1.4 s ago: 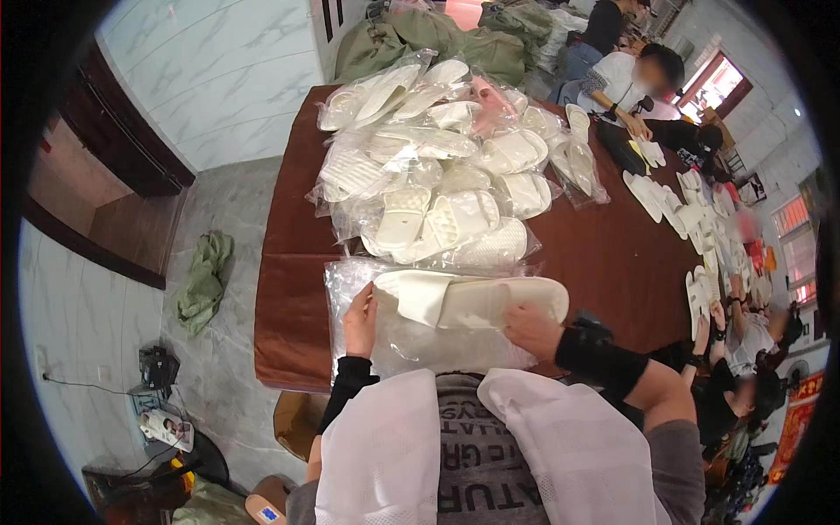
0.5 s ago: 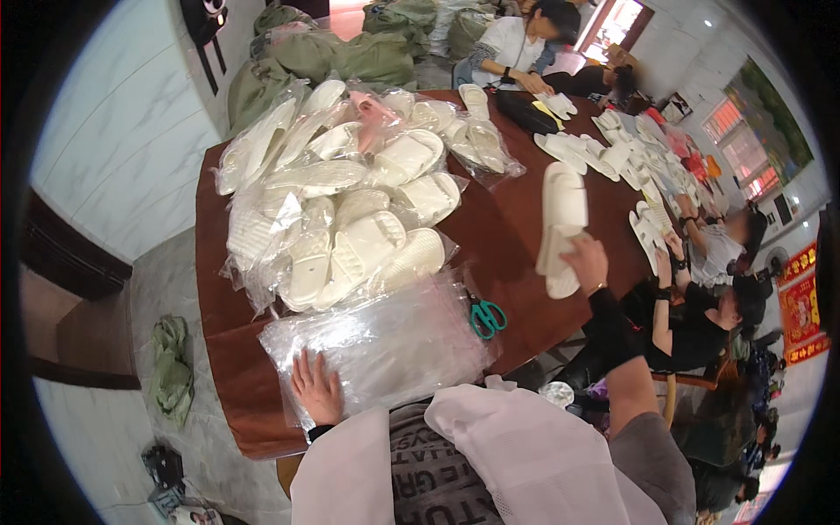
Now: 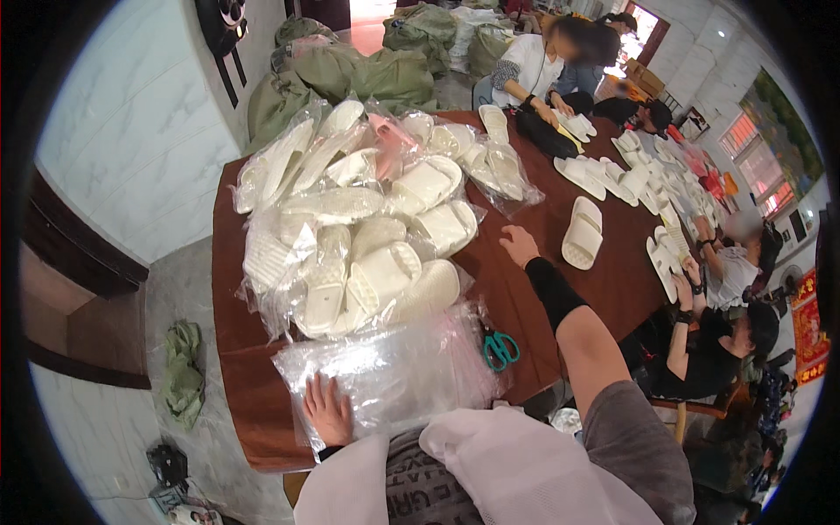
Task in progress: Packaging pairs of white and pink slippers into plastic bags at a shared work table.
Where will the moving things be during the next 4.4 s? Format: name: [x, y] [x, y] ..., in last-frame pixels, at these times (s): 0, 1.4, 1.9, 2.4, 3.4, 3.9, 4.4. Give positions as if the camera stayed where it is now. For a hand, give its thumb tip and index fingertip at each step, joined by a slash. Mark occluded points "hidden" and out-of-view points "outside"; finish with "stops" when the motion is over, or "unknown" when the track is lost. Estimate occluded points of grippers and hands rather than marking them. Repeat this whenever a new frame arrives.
pair of white slippers: [497, 171] [405, 400] [335, 417] [364, 382] [382, 377] [374, 380] [483, 350]
clear plastic bag: [503, 176] [453, 394] [364, 412] [386, 382] [380, 382] [374, 385] hidden
left hand: [344, 399]/[331, 381] [362, 380]/[349, 362] unknown
right hand: [500, 240]/[503, 229] [647, 211]/[619, 198] [492, 340]/[479, 344] [453, 351]/[447, 346] [437, 368]/[437, 356] [424, 375]/[420, 361] [533, 342]/[531, 329]

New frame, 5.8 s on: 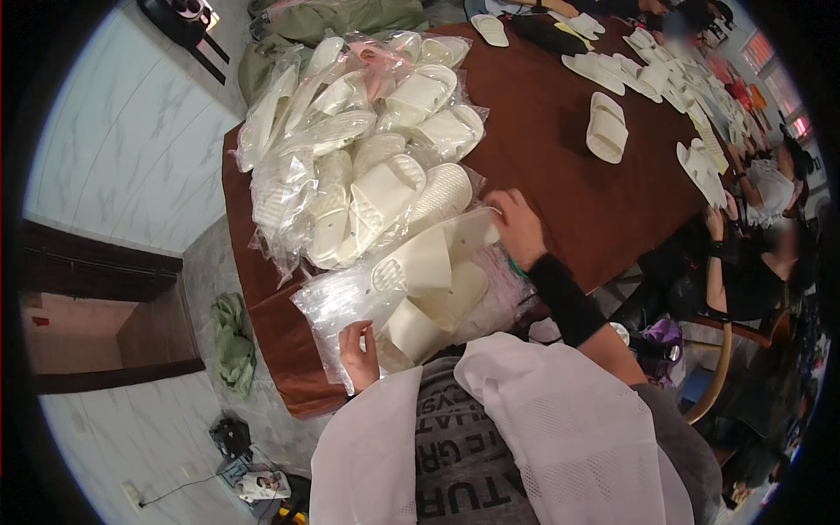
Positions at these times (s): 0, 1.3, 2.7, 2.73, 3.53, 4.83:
pair of white slippers: [430, 286] [430, 286] [428, 291] [426, 290] [457, 305] [593, 115]
green-handled scissors: hidden [513, 267] hidden hidden [533, 249] [533, 249]
left hand: [368, 331]/[366, 325] [434, 295]/[430, 294] [326, 454]/[328, 453] [333, 450]/[334, 450] [376, 353]/[370, 344] [364, 360]/[364, 349]
right hand: [492, 216]/[492, 202] [524, 269]/[516, 234] [464, 247]/[459, 243] [461, 247]/[457, 244] [512, 289]/[515, 288] [502, 116]/[503, 109]

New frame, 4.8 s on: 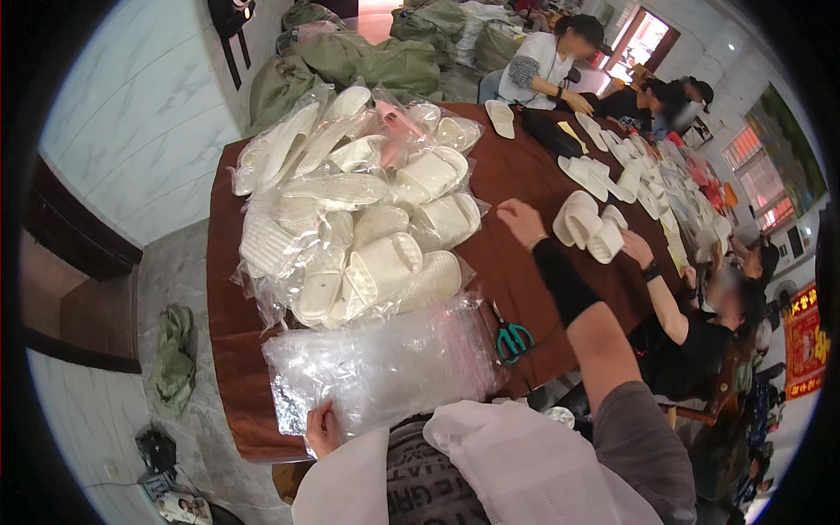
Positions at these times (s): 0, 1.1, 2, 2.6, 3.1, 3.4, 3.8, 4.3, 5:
pair of white slippers: [437, 196] [483, 313] [408, 359] [408, 359] [393, 362] [385, 362] [390, 366] [406, 365] [462, 358]
clear plastic bag: [444, 199] [501, 316] [417, 359] [413, 361] [396, 362] [385, 361] [374, 370] [369, 376] [379, 372]
left hand: [328, 414]/[328, 403] [330, 407]/[330, 400] [339, 384]/[313, 366] [316, 371]/[314, 364] [321, 372]/[320, 364] [318, 376]/[319, 369] [292, 385]/[297, 385] [307, 383]/[299, 379] [320, 379]/[317, 383]
right hand: [504, 211]/[506, 204] [502, 249]/[482, 234] [509, 336]/[512, 319] [485, 351]/[476, 352] [415, 388]/[384, 358] [386, 371]/[373, 361] [392, 371]/[392, 372] [405, 370]/[403, 366] [458, 358]/[464, 354]

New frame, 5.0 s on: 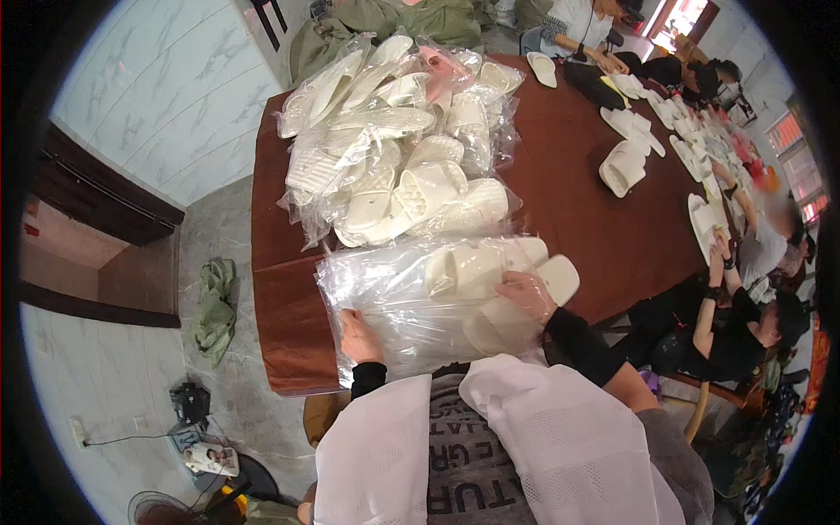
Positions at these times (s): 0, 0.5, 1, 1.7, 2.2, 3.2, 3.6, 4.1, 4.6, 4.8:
pair of white slippers: [501, 291] [580, 225] [460, 279] [460, 279] [460, 279] [460, 275] [461, 276] [477, 250] [427, 274] [434, 276]
clear plastic bag: [417, 304] [420, 297] [436, 301] stops
green-handled scissors: [555, 271] [555, 271] [555, 271] [555, 273] [490, 288] [550, 242] stops
left hand: [357, 313]/[354, 317] [344, 313]/[340, 317] [340, 320]/[327, 311] [447, 271]/[448, 271] [449, 259]/[448, 261] [305, 438]/[306, 435] [295, 396]/[282, 391] [407, 326]/[387, 285] [399, 326]/[369, 283] [398, 331]/[357, 290]
right hand: [498, 290]/[504, 289] [599, 235]/[595, 244] [508, 263]/[505, 250] [552, 277]/[564, 256] [499, 304]/[501, 272] [485, 287]/[494, 279] [500, 288]/[507, 271] [533, 272]/[531, 266] [456, 288]/[457, 281] [476, 293]/[472, 288]

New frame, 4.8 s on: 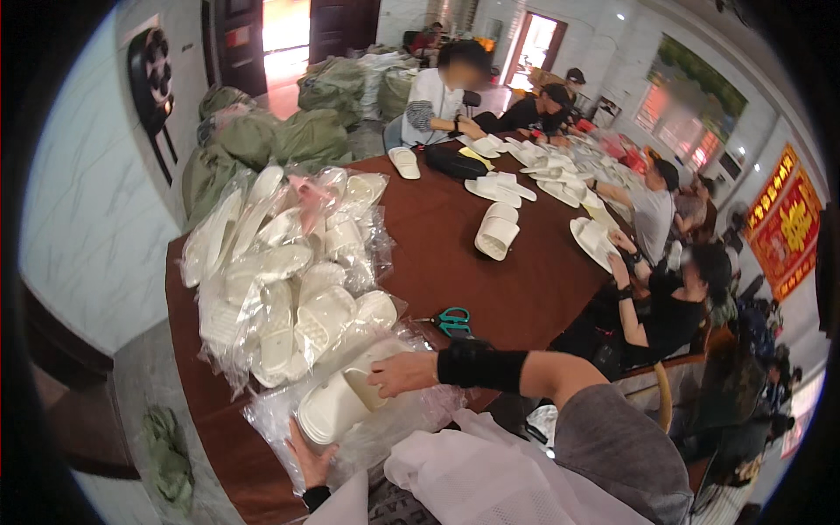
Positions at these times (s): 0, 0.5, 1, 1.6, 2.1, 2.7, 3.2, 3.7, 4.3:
pair of white slippers: [354, 391] [484, 253] [493, 268] stops
pair of white slippers: [304, 331] [304, 331] [304, 327] [386, 299] [370, 424] stops
clear plastic bag: [299, 335] [299, 335] [302, 330] [388, 302] [379, 422] [373, 420] [369, 417] [369, 415] [361, 414]
left hand: [340, 447]/[292, 421] [327, 448]/[304, 426] [332, 442]/[311, 421] [323, 441]/[297, 421] [300, 441]/[297, 427] [313, 453]/[311, 451] [316, 450]/[317, 454] [306, 446]/[309, 448] [304, 444]/[285, 438]
right hand: [394, 397]/[389, 393] [486, 278]/[484, 269] [329, 323]/[328, 292] [389, 286]/[372, 277] [331, 406]/[307, 392] [435, 396]/[427, 397] [425, 386]/[422, 386] [427, 378]/[422, 374] [423, 376]/[412, 376]

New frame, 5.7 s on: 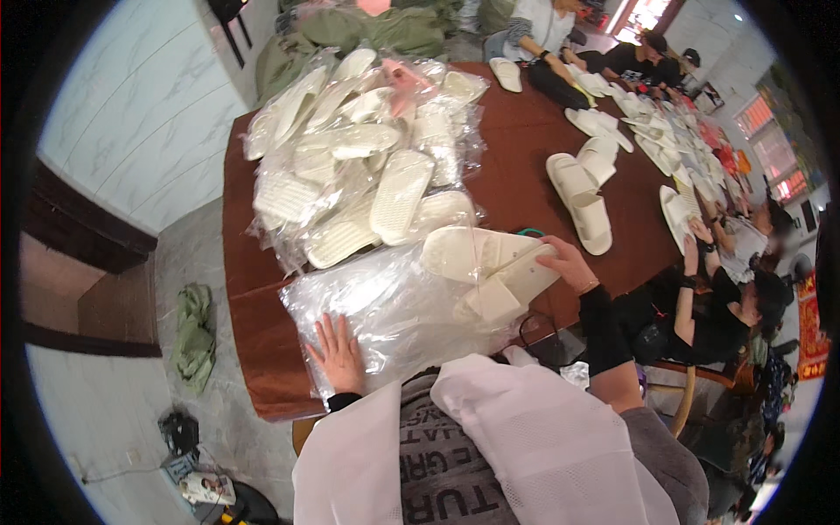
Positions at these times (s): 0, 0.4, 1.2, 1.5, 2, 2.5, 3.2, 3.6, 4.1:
pair of white slippers: [496, 269] [516, 227] [408, 311] stops
green-handled scissors: [529, 234] [527, 240] [522, 249] [520, 260] [531, 259] [411, 338] [527, 250] [518, 245] [520, 248]
left hand: [352, 341]/[340, 317] [351, 342]/[338, 317] [385, 353]/[384, 338] [374, 347]/[371, 342] [353, 335]/[350, 334] [352, 334]/[350, 334] [265, 460]/[268, 458] [316, 467]/[310, 467] [354, 329]/[343, 310]
right hand: [538, 259]/[536, 245] [580, 239]/[575, 218] [524, 269]/[524, 244] [526, 269]/[530, 249] [523, 266]/[529, 243] [417, 341]/[403, 322] [530, 250]/[528, 227] [519, 243]/[522, 229] [434, 333]/[436, 324]

